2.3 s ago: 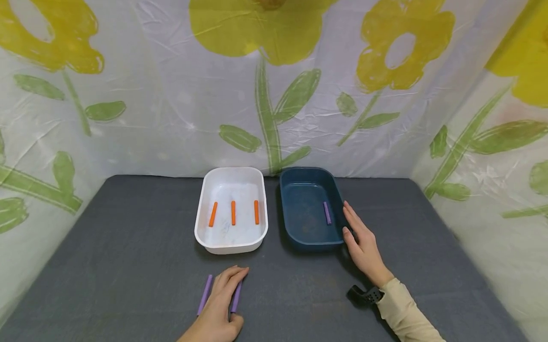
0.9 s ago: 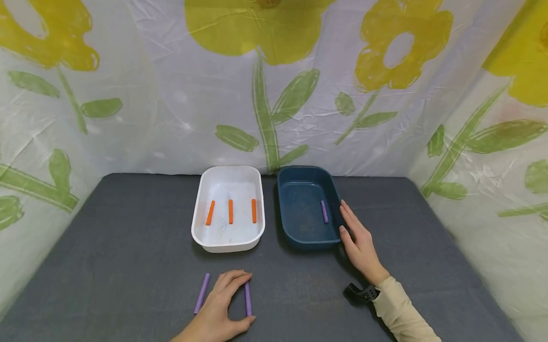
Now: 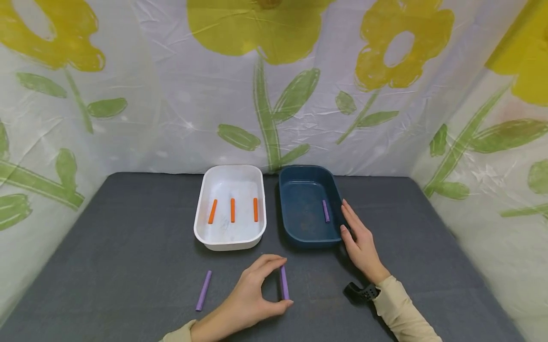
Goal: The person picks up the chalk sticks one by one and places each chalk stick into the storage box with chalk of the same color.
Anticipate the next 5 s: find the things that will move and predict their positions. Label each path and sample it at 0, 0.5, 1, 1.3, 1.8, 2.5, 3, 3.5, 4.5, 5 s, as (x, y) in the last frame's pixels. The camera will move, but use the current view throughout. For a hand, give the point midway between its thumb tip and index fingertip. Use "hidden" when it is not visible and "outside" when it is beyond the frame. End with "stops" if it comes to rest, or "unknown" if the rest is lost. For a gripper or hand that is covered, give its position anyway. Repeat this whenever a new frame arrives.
purple chalk stick: (284, 282) (293, 257) (300, 230) (305, 211) (304, 190) (310, 196) (310, 206) (310, 208) (310, 212) (310, 212)
left hand: (285, 279) (293, 254) (301, 229) (305, 209) (305, 188) (311, 195) (310, 208) (309, 215) (319, 205) (324, 200)

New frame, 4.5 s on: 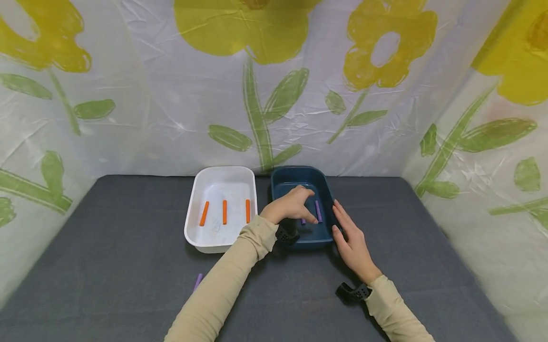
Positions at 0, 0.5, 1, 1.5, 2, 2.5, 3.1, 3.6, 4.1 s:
left hand: (311, 206) (315, 201) (315, 213) (305, 262) (257, 303) (203, 301) (193, 294) (192, 292) unknown

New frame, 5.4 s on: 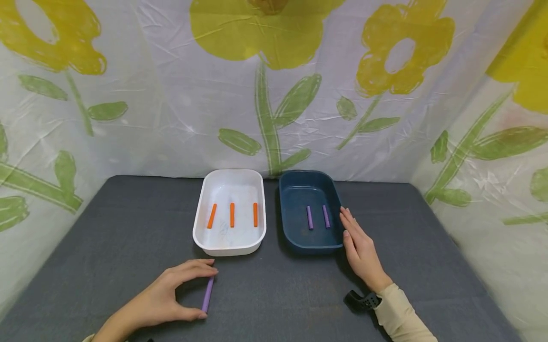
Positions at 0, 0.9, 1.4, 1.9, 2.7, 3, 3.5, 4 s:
purple chalk stick: (208, 294) (226, 271) (243, 248) (261, 231) (286, 202) (290, 199) (297, 205) hidden
left hand: (207, 292) (221, 268) (235, 243) (255, 226) (285, 197) (289, 196) (293, 203) (291, 210)

